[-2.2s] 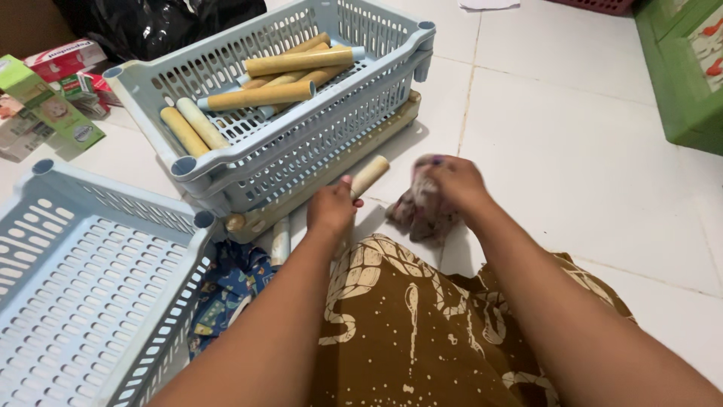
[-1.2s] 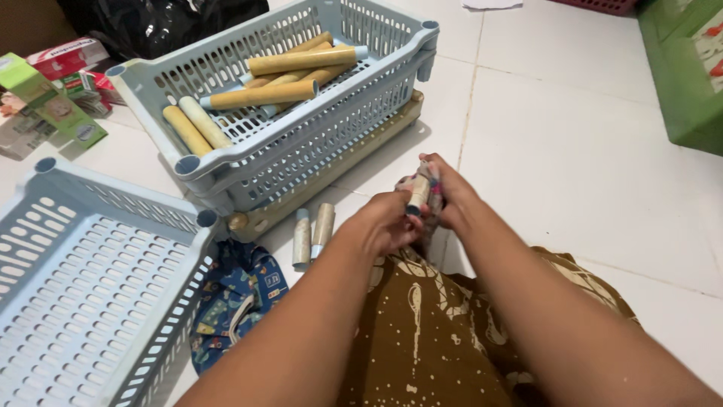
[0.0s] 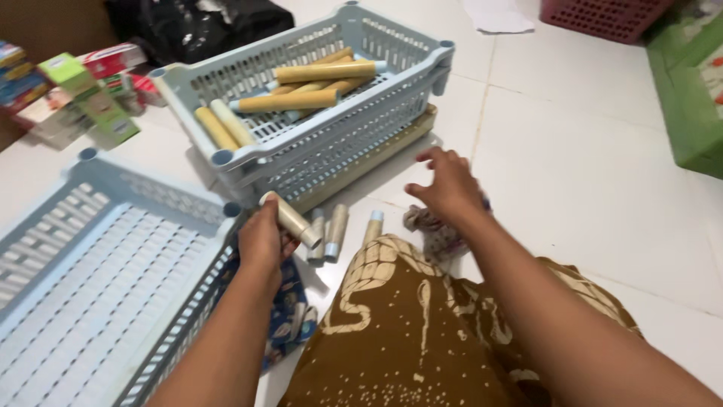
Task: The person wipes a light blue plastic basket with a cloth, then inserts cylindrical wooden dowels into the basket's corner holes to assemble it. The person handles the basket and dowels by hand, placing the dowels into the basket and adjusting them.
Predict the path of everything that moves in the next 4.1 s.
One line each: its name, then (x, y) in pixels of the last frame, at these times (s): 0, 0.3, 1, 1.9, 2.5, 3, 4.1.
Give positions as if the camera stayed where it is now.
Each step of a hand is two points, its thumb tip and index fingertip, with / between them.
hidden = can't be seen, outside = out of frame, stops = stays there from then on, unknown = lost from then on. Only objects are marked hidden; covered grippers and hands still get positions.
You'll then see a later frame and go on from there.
beige floral cloth: (441, 230) (459, 220) stops
blue patterned cloth: (287, 311) (287, 311) (285, 305) (307, 261) (309, 273) (298, 312) (295, 321)
short beige dowel with blue tip: (290, 219) (237, 269) (255, 276) (295, 279) (300, 275) (280, 256) (254, 271)
left hand: (272, 197)/(288, 215) (231, 235)/(255, 253) (256, 263)/(256, 256) (297, 294)/(283, 269) (311, 275)/(295, 254) (279, 237)/(290, 246) (249, 286)/(244, 249)
right hand: (409, 191)/(419, 161) (288, 269)/(290, 264) (300, 255)/(289, 252) (316, 237)/(296, 249) (323, 241)/(311, 253) (294, 260)/(279, 271) (315, 255)/(295, 275)

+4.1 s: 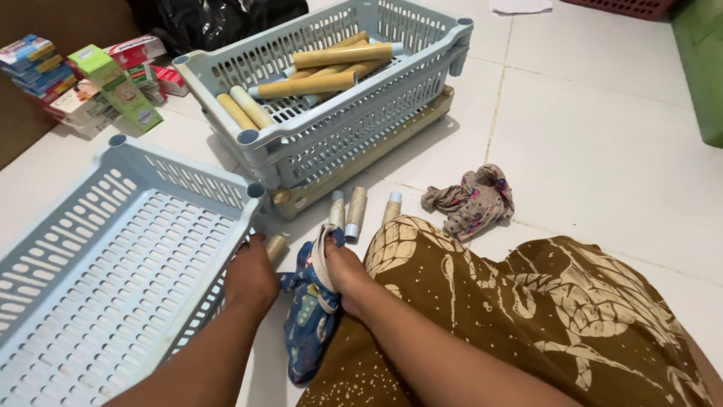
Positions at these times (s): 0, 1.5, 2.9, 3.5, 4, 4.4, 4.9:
blue patterned cloth: (312, 303) (307, 310) (307, 312) (304, 315) (302, 318) (304, 318) (314, 307)
short beige dowel with blue tip: (271, 253) (252, 250) stops
short beige dowel with blue tip: (337, 211) (312, 267) (294, 270) (284, 260) (273, 260) (268, 262) hidden
left hand: (266, 269)/(260, 235) (322, 277)/(307, 263) (292, 248)/(307, 259) (281, 240)/(288, 251) (281, 267)/(274, 264) (269, 275)/(264, 261) (320, 228)/(313, 216)
right hand: (329, 239)/(311, 259) (329, 235)/(314, 248) (306, 248)/(294, 267) (304, 252)/(293, 276) (296, 264)/(313, 269) (312, 252)/(302, 268) (330, 241)/(317, 248)

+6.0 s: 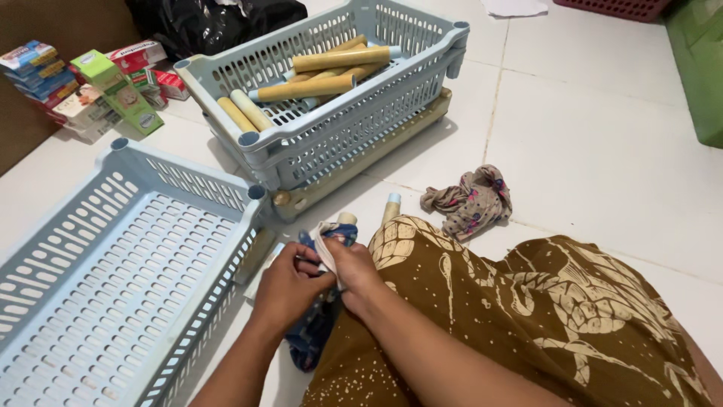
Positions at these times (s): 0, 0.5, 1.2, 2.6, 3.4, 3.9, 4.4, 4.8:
blue patterned cloth: (316, 303) (317, 302) (322, 305) (321, 307) (343, 318) (323, 299) (317, 302) (328, 293)
short beige dowel with blue tip: (337, 237) (335, 241) (334, 238) (290, 266) hidden hidden hidden hidden
short beige dowel with blue tip: (391, 210) (391, 210) (391, 210) (391, 210) (394, 208) (343, 163) (322, 261) (338, 252)
left hand: (332, 277)/(313, 263) (323, 273)/(309, 272) (336, 271)/(311, 252) (291, 283)/(274, 252) (405, 200)/(391, 218) (339, 191)/(342, 183) (332, 275)/(316, 256) (341, 273)/(317, 256)
right hand: (328, 238)/(322, 245) (327, 237)/(321, 248) (338, 235)/(325, 243) (333, 242)/(323, 252) (329, 242)/(321, 249) (342, 244)/(326, 250) (329, 236)/(319, 241) (356, 222)/(329, 235)

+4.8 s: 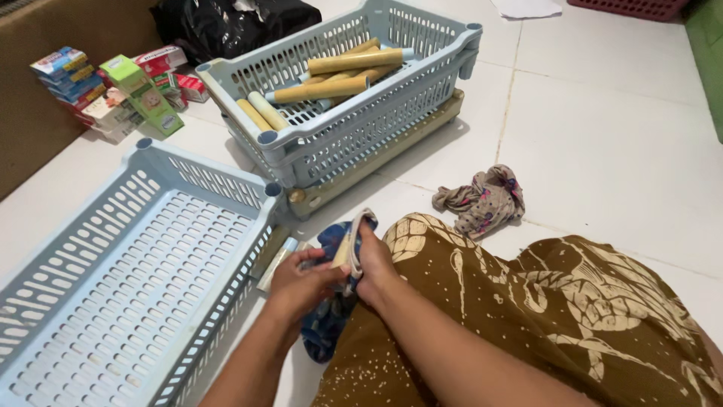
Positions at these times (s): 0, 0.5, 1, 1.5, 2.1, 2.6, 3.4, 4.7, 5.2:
blue patterned cloth: (333, 288) (322, 300) (335, 281) (328, 295) (323, 313) (373, 207) stops
empty light blue plastic basket: (133, 283) (133, 283) (133, 283) (133, 283) (133, 283) (133, 283) (109, 292) (55, 331) (90, 335)
short beige dowel with blue tip: (342, 251) (337, 265) (341, 235) (341, 226) (301, 234) (302, 230) (310, 248) (291, 224) (293, 220)
left hand: (346, 270)/(322, 255) (328, 246)/(325, 238) (301, 225)/(317, 235) (301, 246)/(311, 244) (290, 231)/(307, 238) (283, 224)/(290, 228) (240, 277)/(217, 264) (197, 250)/(179, 250) (233, 186)/(219, 198)
right hand: (359, 221)/(334, 234) (359, 225)/(333, 241) (342, 229)/(324, 238) (343, 223)/(328, 232) (309, 228)/(317, 251) (339, 192)/(344, 167) (313, 255)/(322, 240) (285, 220)/(289, 205) (302, 230)/(309, 226)

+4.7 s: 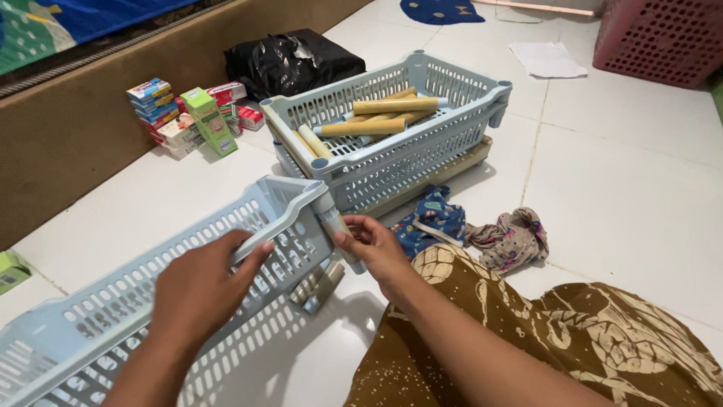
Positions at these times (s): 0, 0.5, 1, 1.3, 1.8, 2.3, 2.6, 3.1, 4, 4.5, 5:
empty light blue plastic basket: (158, 296) (185, 302) (186, 280) (179, 282) (178, 284) (181, 291) (179, 287) (184, 282) (159, 269) (146, 265) (165, 272)
short beige dowel with blue tip: (341, 237) (344, 233) (344, 220) (337, 211) (339, 213) (342, 209) (343, 212) (340, 203) (329, 198) (324, 206) (326, 213)
left hand: (271, 246)/(252, 247) (306, 198)/(288, 208) (300, 180)/(289, 210) (297, 170)/(285, 204) (298, 172)/(288, 205) (299, 170)/(289, 205) (298, 172)/(292, 204) (296, 166)/(288, 201) (338, 269)/(285, 133) (333, 267)/(292, 146) (293, 184)/(260, 191)
right hand: (336, 234)/(338, 222) (351, 243)/(354, 241) (350, 234)/(354, 227) (337, 224)/(350, 217) (350, 216)/(348, 223) (367, 225)/(361, 233) (369, 219)/(354, 236) (357, 213)/(348, 230) (344, 267)/(323, 148) (340, 268)/(317, 139) (356, 217)/(324, 243)

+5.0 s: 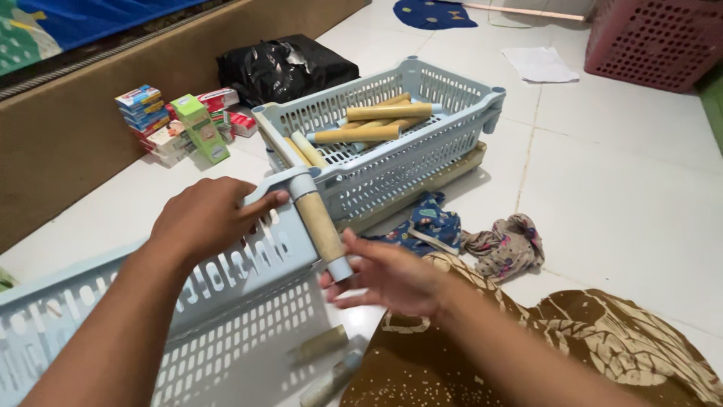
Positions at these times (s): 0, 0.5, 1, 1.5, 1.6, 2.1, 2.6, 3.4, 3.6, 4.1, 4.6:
empty light blue plastic basket: (152, 296) (150, 299) (181, 316) (213, 326) (209, 323) (191, 304) (139, 309) (148, 296) (175, 304) (175, 309) (172, 309)
short beige dowel with blue tip: (317, 346) (317, 346) (317, 346) (317, 346) (317, 346) (317, 346) (317, 346) (317, 346) (308, 369) (324, 295) (337, 265)
short beige dowel with blue tip: (321, 231) (328, 234) (343, 225) (361, 232) (361, 237) (348, 216) (269, 269) outside outside hidden hidden
left hand: (287, 201)/(254, 208) (296, 200)/(264, 233) (308, 200)/(274, 231) (322, 209)/(293, 243) (320, 210)/(290, 245) (313, 193)/(285, 218) (194, 253)/(190, 255) (243, 273)/(243, 255) (259, 256)/(249, 258) (279, 252)/(260, 244) (279, 243)/(274, 244)
right hand: (351, 235)/(319, 261) (359, 245)/(334, 275) (342, 277)/(361, 246) (356, 276)/(362, 276) (375, 249)/(368, 278) (381, 213)/(361, 267) (305, 211)/(270, 259) (325, 333)/(321, 306) (345, 364)/(328, 331) (332, 277)/(332, 269) (338, 248)/(334, 230)

